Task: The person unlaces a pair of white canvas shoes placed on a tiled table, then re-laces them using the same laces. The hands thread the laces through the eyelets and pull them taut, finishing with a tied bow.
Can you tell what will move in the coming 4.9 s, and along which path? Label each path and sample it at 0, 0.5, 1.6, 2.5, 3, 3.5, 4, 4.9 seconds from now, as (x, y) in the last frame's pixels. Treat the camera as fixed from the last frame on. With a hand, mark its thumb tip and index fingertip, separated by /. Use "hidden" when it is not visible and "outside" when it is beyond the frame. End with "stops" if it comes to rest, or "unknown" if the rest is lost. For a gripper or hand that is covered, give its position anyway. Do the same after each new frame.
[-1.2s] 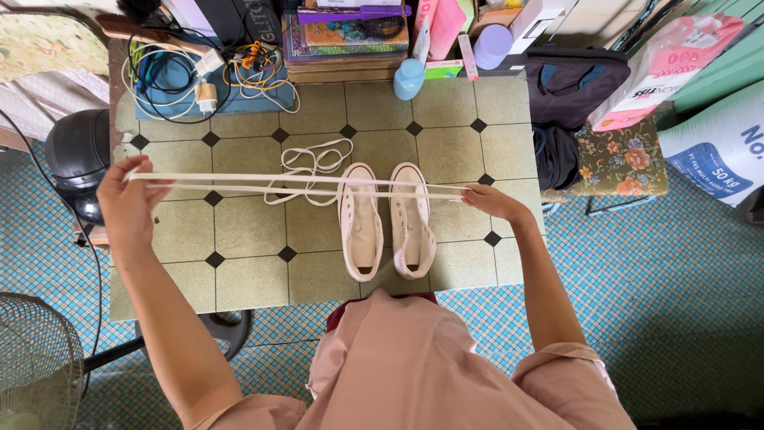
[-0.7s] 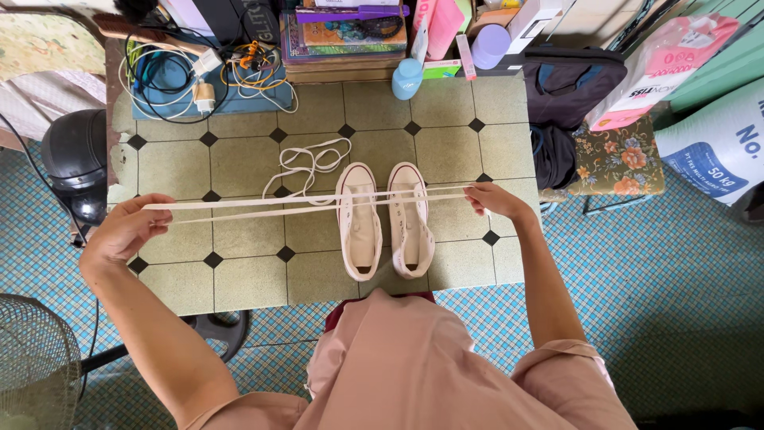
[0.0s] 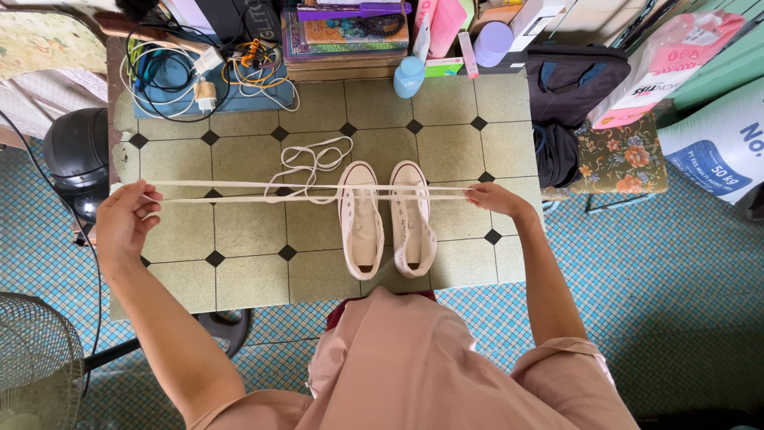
white shoelace: (304, 192) (315, 196) (291, 179) (378, 158) (388, 175) (386, 165) (394, 157) (375, 160)
left hand: (140, 183)/(149, 189) (161, 181)/(163, 173) (154, 168)/(154, 158) (359, 183)/(363, 178) (366, 169)/(375, 157) (378, 163)/(399, 177) (366, 180)/(380, 192) (356, 132)/(373, 149)
right hand: (465, 191)/(473, 206) (462, 202)/(460, 207) (337, 191)/(344, 192) (377, 136)/(383, 149) (380, 118)/(387, 135) (386, 105)/(391, 122) (460, 84)/(449, 109) (396, 163)/(387, 169)

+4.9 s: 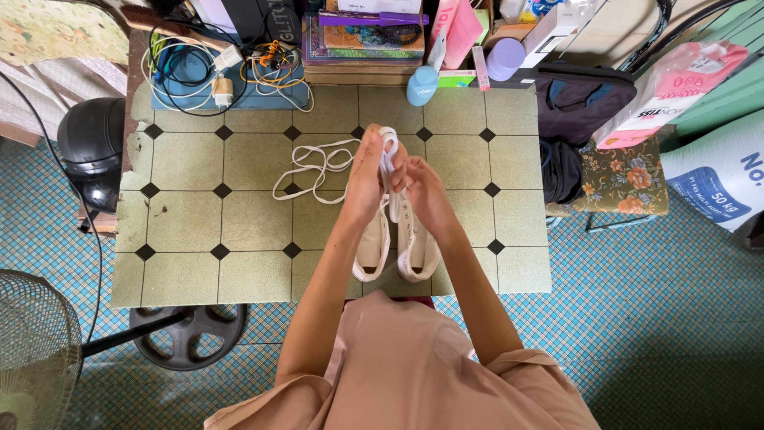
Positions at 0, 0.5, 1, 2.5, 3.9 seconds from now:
white shoelace: (389, 161) (401, 173) (430, 176) (457, 223) (453, 221)
left hand: (374, 132)/(389, 149) (390, 128)/(404, 114) (437, 130)/(443, 121) (459, 194)/(463, 191) (456, 190)/(457, 183)
right hand: (409, 165)/(399, 171) (422, 178)/(403, 172) (437, 198)/(433, 183) (461, 245)/(461, 239) (458, 241)/(463, 233)

